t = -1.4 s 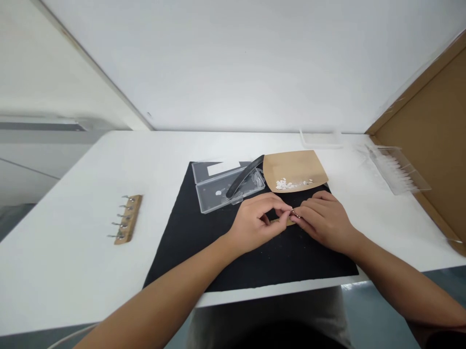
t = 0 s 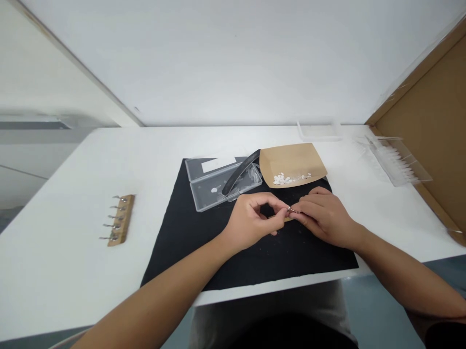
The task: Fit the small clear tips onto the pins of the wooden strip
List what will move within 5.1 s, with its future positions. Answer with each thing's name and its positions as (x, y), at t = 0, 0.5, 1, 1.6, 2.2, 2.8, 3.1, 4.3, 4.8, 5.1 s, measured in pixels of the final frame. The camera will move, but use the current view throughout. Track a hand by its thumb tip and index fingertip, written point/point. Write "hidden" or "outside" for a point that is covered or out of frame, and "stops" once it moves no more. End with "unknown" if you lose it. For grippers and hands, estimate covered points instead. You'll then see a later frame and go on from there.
left hand: (291, 215)/(289, 212) (293, 213)/(290, 212) (292, 210)/(290, 212) (292, 212)/(292, 216) (295, 217)/(292, 219) (290, 221)/(286, 220) (290, 217)/(287, 217) (290, 218)/(290, 220) (288, 218)/(290, 222) (289, 219)/(292, 218)

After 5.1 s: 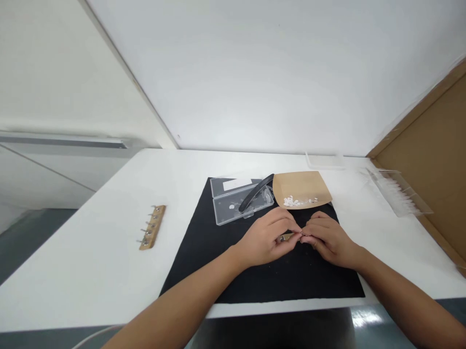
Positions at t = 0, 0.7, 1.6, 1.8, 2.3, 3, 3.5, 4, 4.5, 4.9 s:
left hand: (299, 237)/(302, 236) (300, 233)/(301, 233) (298, 236)/(305, 234) (299, 236)/(302, 232) (298, 236)/(303, 232) (296, 235)/(298, 237) (296, 236)/(293, 242) (305, 241)/(295, 242) (304, 235)/(302, 232) (301, 236)/(303, 234)

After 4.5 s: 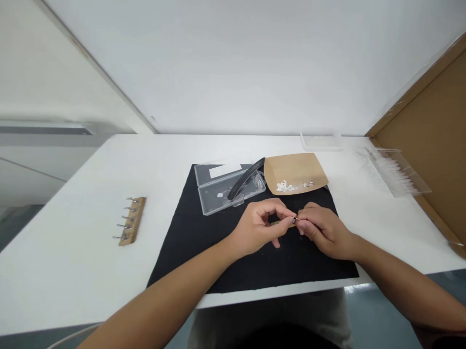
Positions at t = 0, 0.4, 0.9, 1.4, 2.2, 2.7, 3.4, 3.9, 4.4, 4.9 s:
left hand: (296, 223)/(295, 219) (294, 224)/(296, 221) (289, 222)/(296, 220) (287, 220)/(294, 218) (287, 219)/(293, 219) (288, 219)/(295, 216) (290, 223)/(290, 226) (288, 227)/(283, 230) (289, 229)/(286, 229) (295, 225)/(295, 223)
right hand: (299, 223)/(302, 236) (300, 225)/(299, 229) (297, 222)/(300, 226) (295, 220)/(300, 224) (293, 223)/(298, 226) (295, 221)/(299, 224) (295, 224)/(297, 228) (293, 228)/(295, 235) (295, 229)/(297, 234) (298, 228)/(300, 235)

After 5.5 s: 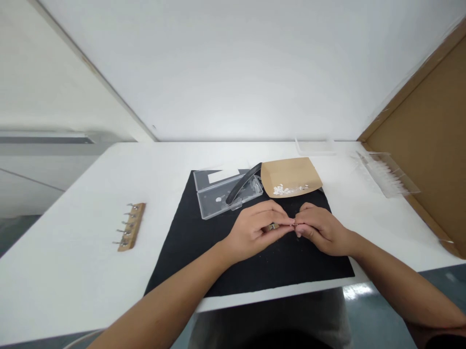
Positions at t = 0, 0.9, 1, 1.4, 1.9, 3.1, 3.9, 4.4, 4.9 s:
wooden strip with metal pins: (277, 227) (277, 227) (277, 227) (282, 226) (288, 225) (291, 224) (291, 225) (290, 225) (288, 227)
metal pin with clear tip: (294, 225) (297, 230) (298, 229) (295, 227) (297, 217) (307, 219) (308, 221) (306, 223) (304, 223)
right hand: (297, 228)/(298, 240) (300, 231)/(303, 245) (301, 231)/(304, 244) (296, 228)/(294, 232) (300, 221)/(295, 222) (306, 220)/(306, 220) (307, 226)/(305, 218) (306, 231)/(301, 218) (305, 230)/(301, 222)

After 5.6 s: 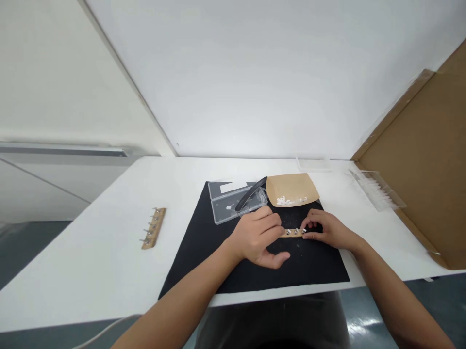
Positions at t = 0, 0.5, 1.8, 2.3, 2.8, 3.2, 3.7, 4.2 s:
metal pin with clear tip: (289, 232) (288, 232) (287, 230) (289, 231) (290, 231) (290, 230) (289, 226) (295, 217)
right hand: (303, 238)/(302, 230) (303, 238)/(302, 230) (302, 236)/(303, 229) (304, 235)/(303, 229) (304, 234)/(304, 228) (303, 234)/(303, 227) (303, 233)/(303, 227) (311, 221)/(310, 211)

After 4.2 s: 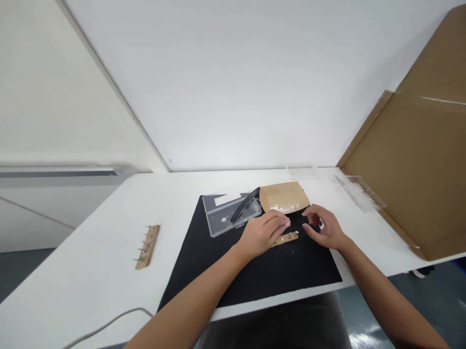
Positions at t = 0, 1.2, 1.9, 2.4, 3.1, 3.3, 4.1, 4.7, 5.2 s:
left hand: (287, 226)/(289, 224) (284, 230)/(284, 227) (284, 226)/(286, 222) (283, 226)/(286, 224) (281, 222)/(287, 219) (281, 222)/(286, 220) (280, 226)/(278, 229) (284, 229)/(275, 232) (286, 226)/(280, 232)
right hand: (303, 227)/(302, 217) (287, 230)/(283, 229) (293, 220)/(297, 239) (288, 227)/(289, 233) (289, 222)/(286, 228) (288, 223)/(286, 229) (286, 222)/(284, 228) (284, 225)/(283, 234) (285, 223)/(283, 233)

